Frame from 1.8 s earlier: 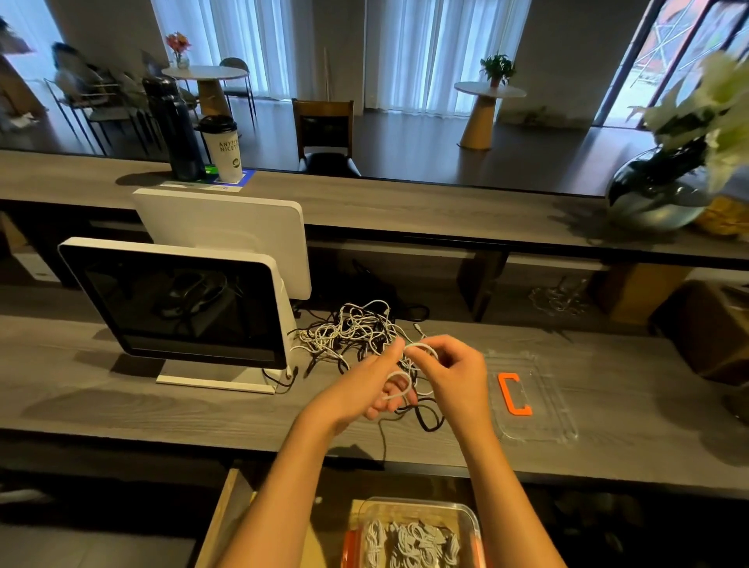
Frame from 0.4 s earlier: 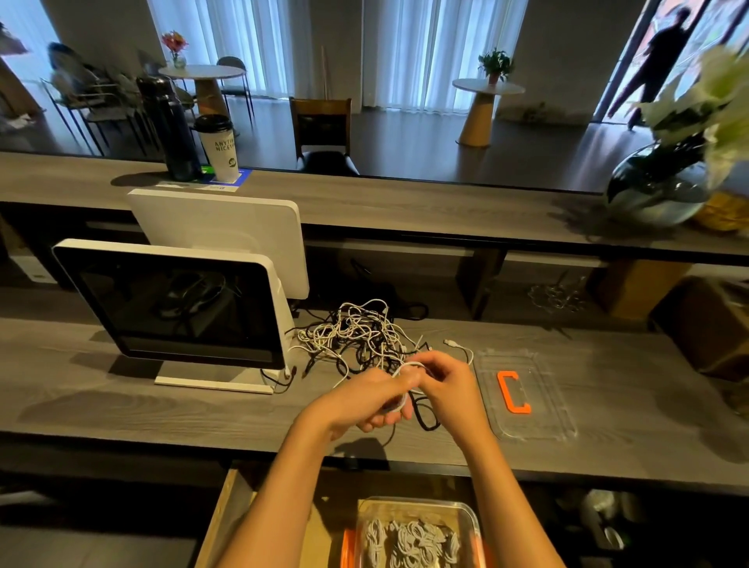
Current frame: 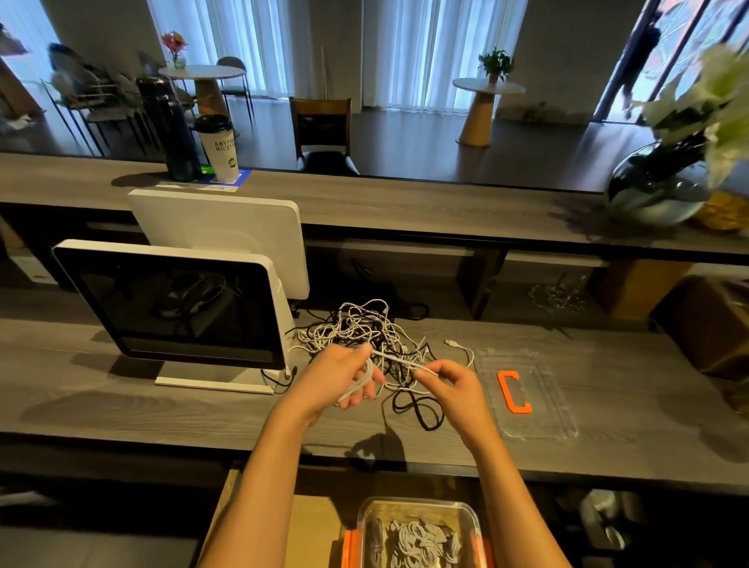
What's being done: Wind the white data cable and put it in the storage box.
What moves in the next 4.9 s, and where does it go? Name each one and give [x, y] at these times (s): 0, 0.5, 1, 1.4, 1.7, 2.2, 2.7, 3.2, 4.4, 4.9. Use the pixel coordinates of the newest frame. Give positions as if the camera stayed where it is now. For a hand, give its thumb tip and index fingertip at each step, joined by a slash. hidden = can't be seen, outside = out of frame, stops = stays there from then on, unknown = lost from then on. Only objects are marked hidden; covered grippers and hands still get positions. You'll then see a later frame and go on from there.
white data cable: [369, 369] [358, 340] [403, 306] [399, 332] [384, 334] [355, 336] [397, 371] [388, 379] [369, 353] [403, 377]
left hand: [367, 341]/[380, 376] [330, 303]/[361, 311] [395, 263]/[401, 308] [425, 308]/[411, 342] [390, 308]/[400, 338] [333, 301]/[360, 312] [395, 322]/[406, 383] [386, 314]/[418, 369] [361, 335]/[344, 366] [397, 349]/[383, 384]
right hand: [414, 370]/[414, 377] [413, 359]/[410, 363] [404, 304]/[404, 305] [411, 309]/[411, 306] [418, 325]/[417, 330] [404, 367]/[404, 372] [403, 355]/[406, 358] [399, 343]/[403, 375] [375, 375]/[382, 389] [410, 343]/[402, 357]

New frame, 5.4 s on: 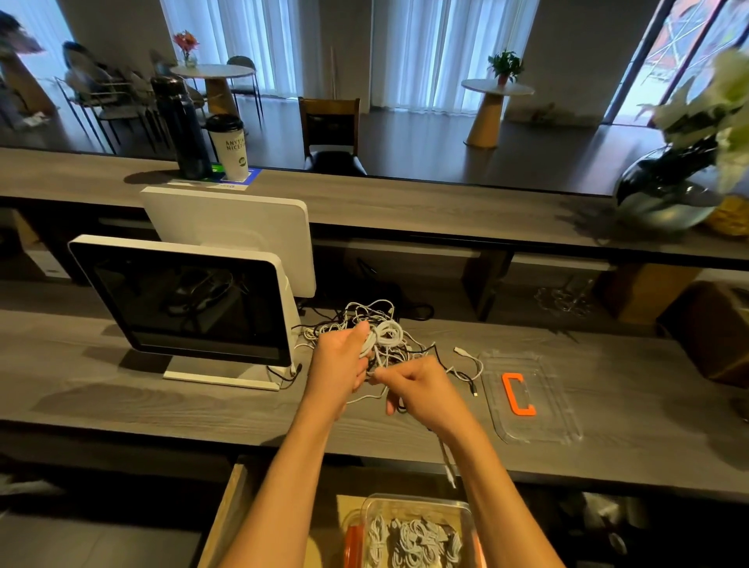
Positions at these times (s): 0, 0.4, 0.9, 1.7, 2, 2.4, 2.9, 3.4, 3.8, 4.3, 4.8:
white data cable: [384, 341] [383, 369] [408, 361] [405, 389] [406, 377] [391, 378] [398, 388] [397, 351] [395, 353] [407, 359] [409, 364]
left hand: [365, 324]/[367, 352] [378, 351]/[358, 379] [398, 342]/[401, 374] [400, 370]/[374, 395] [407, 370]/[389, 389] [393, 355]/[395, 383] [401, 377]/[403, 381] [394, 353]/[396, 347] [390, 355]/[389, 343] [397, 360]/[408, 350] [417, 372]/[417, 353]
right hand: [374, 367]/[367, 387] [392, 368]/[392, 382] [406, 359]/[404, 377] [409, 367]/[407, 369] [412, 365]/[410, 368] [401, 379]/[402, 372] [413, 378]/[413, 375] [421, 342]/[409, 340] [404, 359]/[398, 376] [400, 358]/[411, 390] [416, 354]/[409, 352]

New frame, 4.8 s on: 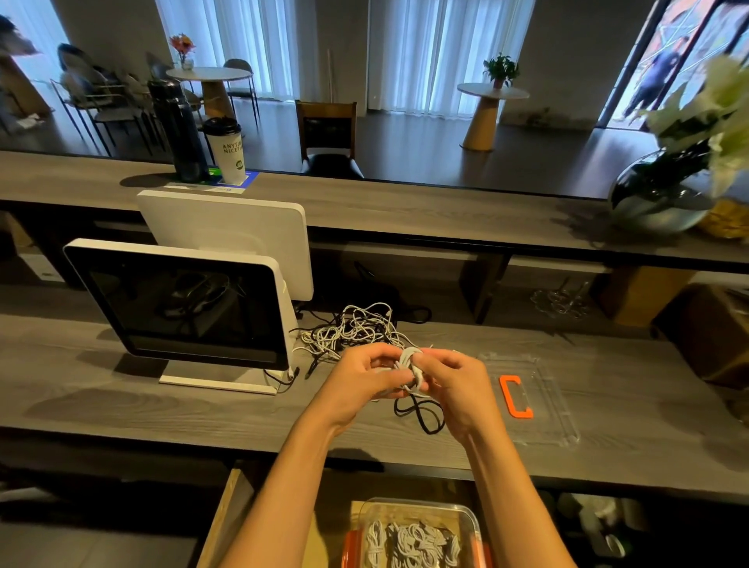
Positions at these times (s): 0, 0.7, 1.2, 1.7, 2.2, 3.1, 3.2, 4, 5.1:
white data cable: [407, 368] [407, 365] [403, 357] [405, 394] [420, 533] hidden hidden hidden hidden
white data cable: hidden hidden hidden [368, 377] [368, 377] [368, 377] [368, 377] [395, 388] [394, 375]
left hand: [415, 376]/[415, 356] [409, 384]/[413, 365] [406, 364]/[405, 351] [405, 386]/[412, 389] [418, 507]/[423, 513] [379, 386]/[392, 396] [375, 376]/[379, 382] [394, 391]/[388, 413] [361, 310]/[373, 305]
right hand: [414, 358]/[408, 356] [416, 364]/[404, 359] [417, 354]/[410, 342] [421, 391]/[422, 381] [432, 508]/[416, 514] [422, 399]/[416, 396] [414, 387]/[410, 384] [421, 360]/[412, 354] [401, 381]/[393, 403]

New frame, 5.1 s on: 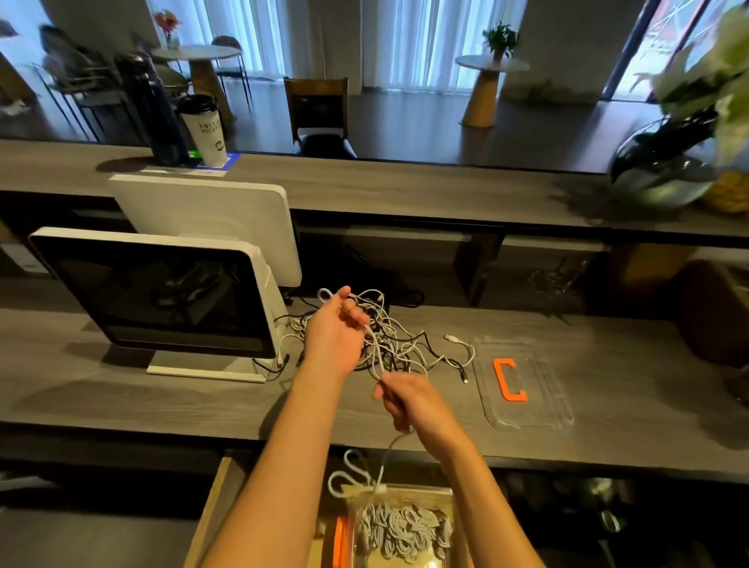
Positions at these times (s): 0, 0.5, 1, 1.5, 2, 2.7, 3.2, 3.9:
white data cable: [377, 363] [401, 381] [383, 381] [376, 354] [387, 352] [394, 355] [405, 348] [386, 355]
left hand: [342, 296]/[354, 291] [397, 368]/[409, 415] [366, 347]/[374, 371] [368, 340]/[376, 385] [346, 328]/[354, 354] [386, 348]/[396, 386] [351, 343]/[350, 366] [298, 314]/[328, 301]
right hand: [384, 369]/[375, 392] [457, 318]/[446, 322] [423, 327]/[410, 355] [413, 324]/[421, 354] [439, 333]/[427, 337] [424, 320]/[421, 344] [474, 336]/[456, 346] [432, 358]/[419, 378]

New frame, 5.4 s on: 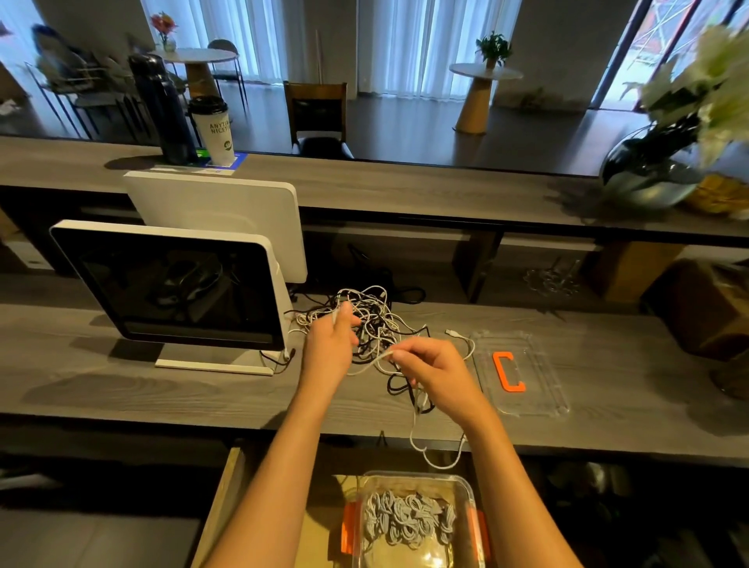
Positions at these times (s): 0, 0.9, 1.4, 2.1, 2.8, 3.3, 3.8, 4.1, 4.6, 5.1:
white data cable: [377, 360] [377, 338] [365, 357] [376, 367] [344, 356] [385, 371] [364, 363] [381, 331] [388, 325] [416, 346]
left hand: [345, 301]/[364, 327] [335, 309]/[365, 321] [347, 298]/[362, 323] [400, 348]/[391, 381] [331, 302]/[346, 325] [396, 329]/[412, 385] [373, 332]/[388, 356] [370, 308]/[392, 295] [388, 319]/[390, 295] [417, 330]/[421, 352]
right hand: [394, 349]/[382, 355] [412, 347]/[409, 356] [391, 359]/[386, 362] [396, 343]/[391, 348] [389, 369]/[383, 373] [391, 350]/[386, 347] [404, 342]/[398, 351] [400, 317]/[374, 344] [407, 320]/[382, 331] [425, 317]/[423, 329]

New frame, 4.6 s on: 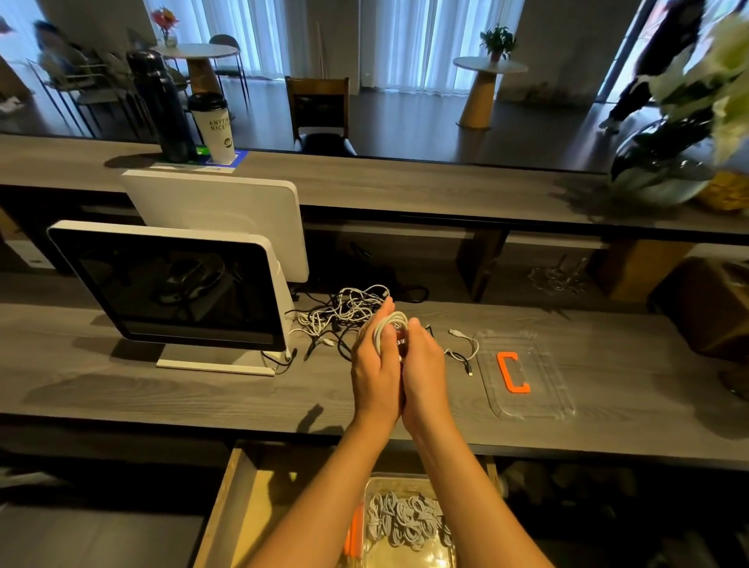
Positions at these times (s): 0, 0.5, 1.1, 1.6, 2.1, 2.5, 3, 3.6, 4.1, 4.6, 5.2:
white data cable: [390, 328] [419, 350] [422, 361] [364, 341] [382, 341] [385, 347] [412, 355] [399, 323] [386, 346] [402, 354] [382, 338]
left hand: [390, 322]/[392, 297] [420, 333]/[424, 356] [410, 333]/[402, 366] [345, 313]/[347, 340] [359, 320]/[356, 353] [371, 315]/[370, 350] [404, 346]/[388, 380] [382, 311]/[383, 351] [384, 332]/[363, 359] [393, 326]/[390, 356] [363, 288]/[379, 327]
right hand: [409, 323]/[383, 334] [428, 320]/[425, 333] [426, 327]/[421, 330] [365, 382]/[364, 389] [388, 350]/[385, 345] [399, 339]/[392, 339] [421, 324]/[412, 331] [391, 344]/[376, 350] [399, 345]/[396, 344] [406, 332]/[397, 346] [398, 334]/[392, 335]

